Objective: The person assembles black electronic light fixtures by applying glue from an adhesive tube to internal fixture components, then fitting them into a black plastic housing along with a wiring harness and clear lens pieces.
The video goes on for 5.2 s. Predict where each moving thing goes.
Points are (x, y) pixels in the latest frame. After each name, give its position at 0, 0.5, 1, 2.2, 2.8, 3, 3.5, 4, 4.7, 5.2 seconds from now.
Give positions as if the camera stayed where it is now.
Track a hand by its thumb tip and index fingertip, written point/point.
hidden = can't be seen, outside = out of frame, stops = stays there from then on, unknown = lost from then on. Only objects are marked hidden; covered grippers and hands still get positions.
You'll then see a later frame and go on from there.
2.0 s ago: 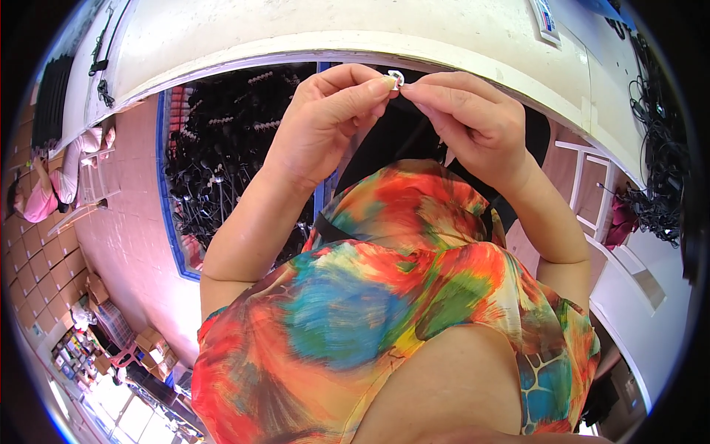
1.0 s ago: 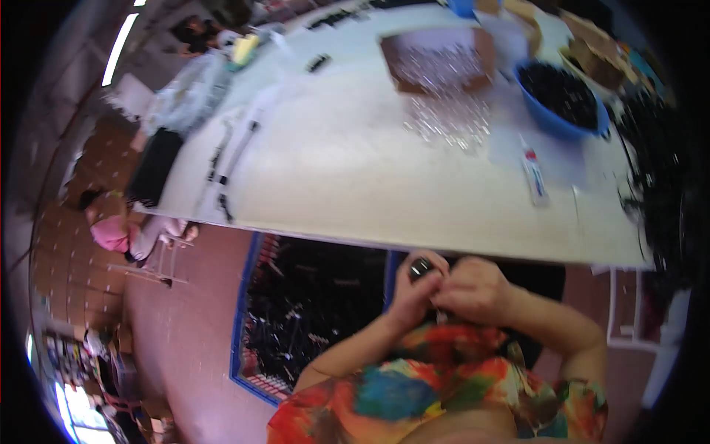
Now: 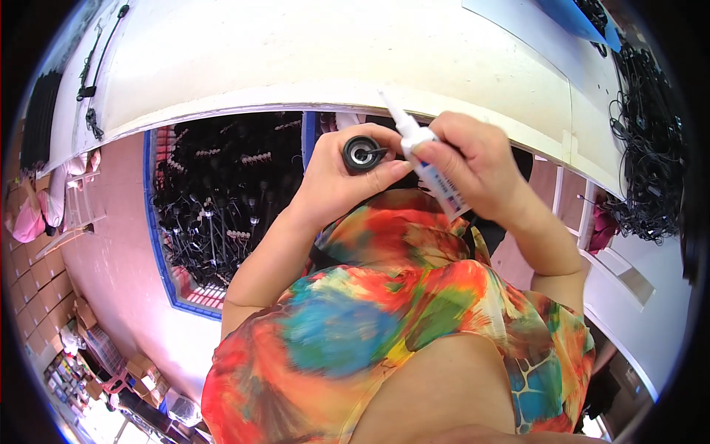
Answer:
black gooseneck light fixture: (362, 154) (369, 170) (376, 172) (405, 172) (398, 176) (399, 179) (398, 179) (381, 133) (352, 96) (352, 95)
white adhesive tube: (433, 172) (426, 186) (430, 192) (538, 244) (509, 249) (506, 250) (515, 260) (537, 123) (532, 42) (532, 42)
left hand: (406, 170)/(403, 151) (412, 180)/(411, 164) (419, 184)/(419, 169) (434, 189)/(447, 154) (420, 189)/(441, 155) (426, 189)/(445, 155) (428, 190)/(447, 154) (421, 160)/(419, 116) (407, 135)/(394, 40) (425, 137)/(413, 66)
right hand: (424, 146)/(441, 147) (413, 174)/(431, 166) (420, 180)/(438, 173) (514, 195)/(494, 216) (471, 200)/(457, 222) (458, 200)/(452, 222) (456, 220)/(461, 238) (529, 62)/(515, 83) (398, 187)/(383, 149) (361, 175)/(361, 178)

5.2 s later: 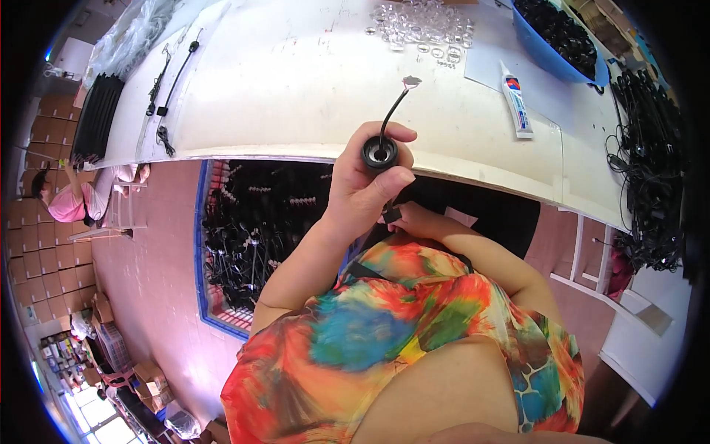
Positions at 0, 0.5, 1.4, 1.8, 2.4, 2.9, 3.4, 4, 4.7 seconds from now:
black gooseneck light fixture: (379, 153) (393, 156) (383, 196) (385, 200) (379, 171) (326, 162) (356, 143) (393, 149) (381, 155)
clear round lens: hidden hidden hidden hidden hidden hidden (454, 55) (393, 144) (383, 152)
left hand: (412, 180)/(407, 136) (423, 182)/(420, 142) (379, 208)/(401, 188) (383, 204)/(401, 200) (384, 187)/(398, 162) (323, 193)/(343, 131) (355, 160)/(375, 137) (398, 167)/(403, 153) (387, 174)/(398, 159)
right hand: (389, 220)/(389, 224) (389, 221)/(387, 215) (403, 205)/(395, 202) (403, 208)/(395, 206) (393, 229)/(385, 228) (446, 66)/(448, 57) (456, 53)/(467, 53) (407, 148)/(397, 132) (546, 46)/(547, 39)

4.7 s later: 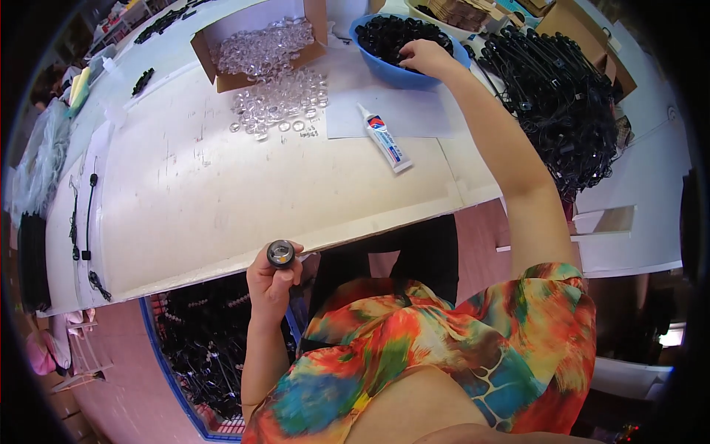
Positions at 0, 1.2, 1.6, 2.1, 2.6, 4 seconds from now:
black gooseneck light fixture: (281, 254) (290, 255) (282, 257) (310, 251) (314, 266) (327, 267)
clear round lens: (281, 251) (291, 251) (281, 254) (314, 242) hidden hidden
black plastic ring cap: (403, 55) (342, 132) (327, 172) (310, 248) (314, 264) (337, 265)
left hand: (290, 271)/(297, 249) (299, 269)/(304, 252) (288, 273)/(298, 252) (318, 268)/(320, 252) (323, 272)/(324, 240) (332, 271)/(338, 244)
right hand: (404, 63)/(403, 55) (350, 122)/(336, 120) (332, 167)/(322, 155) (325, 250)/(297, 237) (333, 267)/(302, 259) (349, 278)/(327, 250)

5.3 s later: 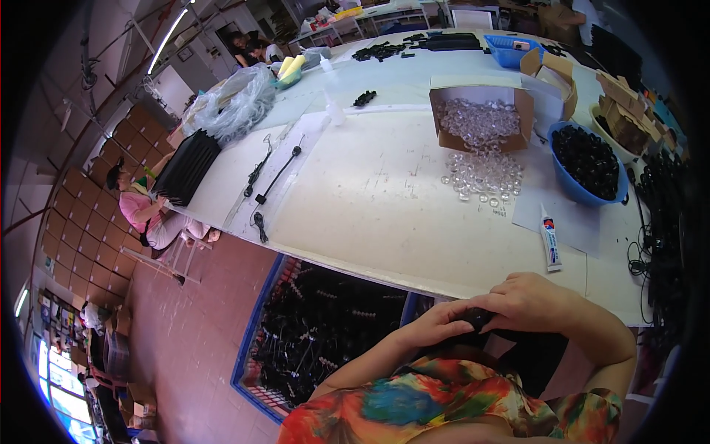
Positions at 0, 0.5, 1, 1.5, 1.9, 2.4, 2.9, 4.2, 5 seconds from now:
black gooseneck light fixture: (472, 319) (471, 321) (474, 308) (481, 308) (479, 300) (464, 293) (404, 252) (664, 218) hidden
black plastic ring cap: (483, 317) (483, 321) (489, 302) (495, 304) (493, 297) (477, 284) (396, 241) hidden hidden
left hand: (470, 328)/(485, 309) (470, 329)/(485, 312) (475, 322)/(481, 305) (487, 325)/(486, 305) (489, 315)/(483, 294) (475, 304)/(471, 290) (390, 258)/(420, 252) (432, 289)/(443, 275) (437, 361)/(443, 351)
right hand: (492, 331)/(474, 309) (488, 334)/(481, 313) (487, 322)/(497, 291) (497, 320)/(499, 295) (494, 312)/(495, 289) (475, 298)/(482, 278) (442, 354)/(447, 358) (664, 228)/(664, 224) (575, 229)/(565, 223)

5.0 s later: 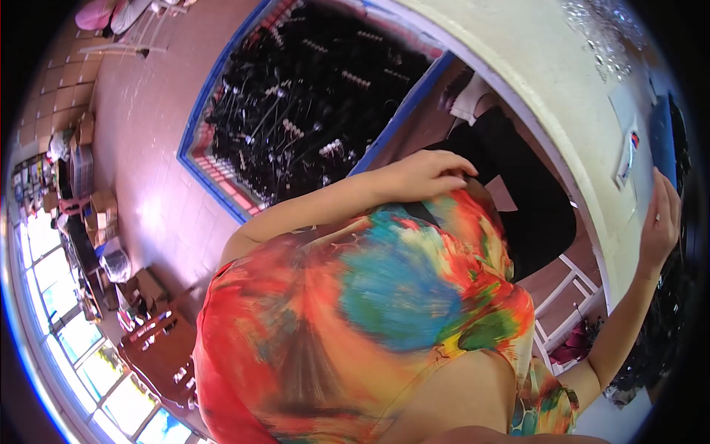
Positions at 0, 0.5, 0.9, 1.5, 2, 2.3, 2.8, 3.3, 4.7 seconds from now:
bunch of black light fixtures with joined LED boards: hidden hidden hidden hidden hidden (361, 102) (340, 104) (334, 108) (339, 117)
left hand: (458, 179)/(468, 169) (223, 185)/(221, 181) (258, 176)/(257, 171) (324, 81)/(328, 74) (365, 79)/(370, 74) (369, 78)/(371, 76) (340, 92)/(334, 71) (324, 110)/(312, 86) (354, 107)/(350, 105)
right hand: (660, 188)/(659, 172) (502, 118)/(487, 106) (420, 149)/(417, 143) (427, 144)/(427, 140) (425, 139)/(424, 136) (390, 98)/(391, 85) (369, 85)/(372, 87) (369, 89)/(374, 90) (324, 96)/(341, 101)

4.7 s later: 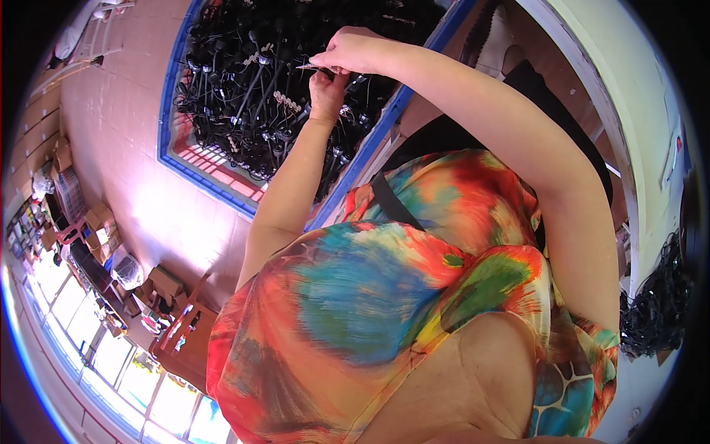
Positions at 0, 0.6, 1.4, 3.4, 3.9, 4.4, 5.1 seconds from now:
bunch of black light fixtures with joined LED boards: (336, 84) (272, 143) (261, 185) hidden hidden hidden hidden
left hand: (351, 69)/(345, 67) (232, 125)/(249, 130) (237, 170)/(252, 183) unknown
right hand: (314, 64)/(337, 67) (439, 64)/(435, 66) (435, 90)/(429, 87) (426, 92)/(418, 84) (486, 108)/(479, 100) (493, 158)/(485, 146) unknown

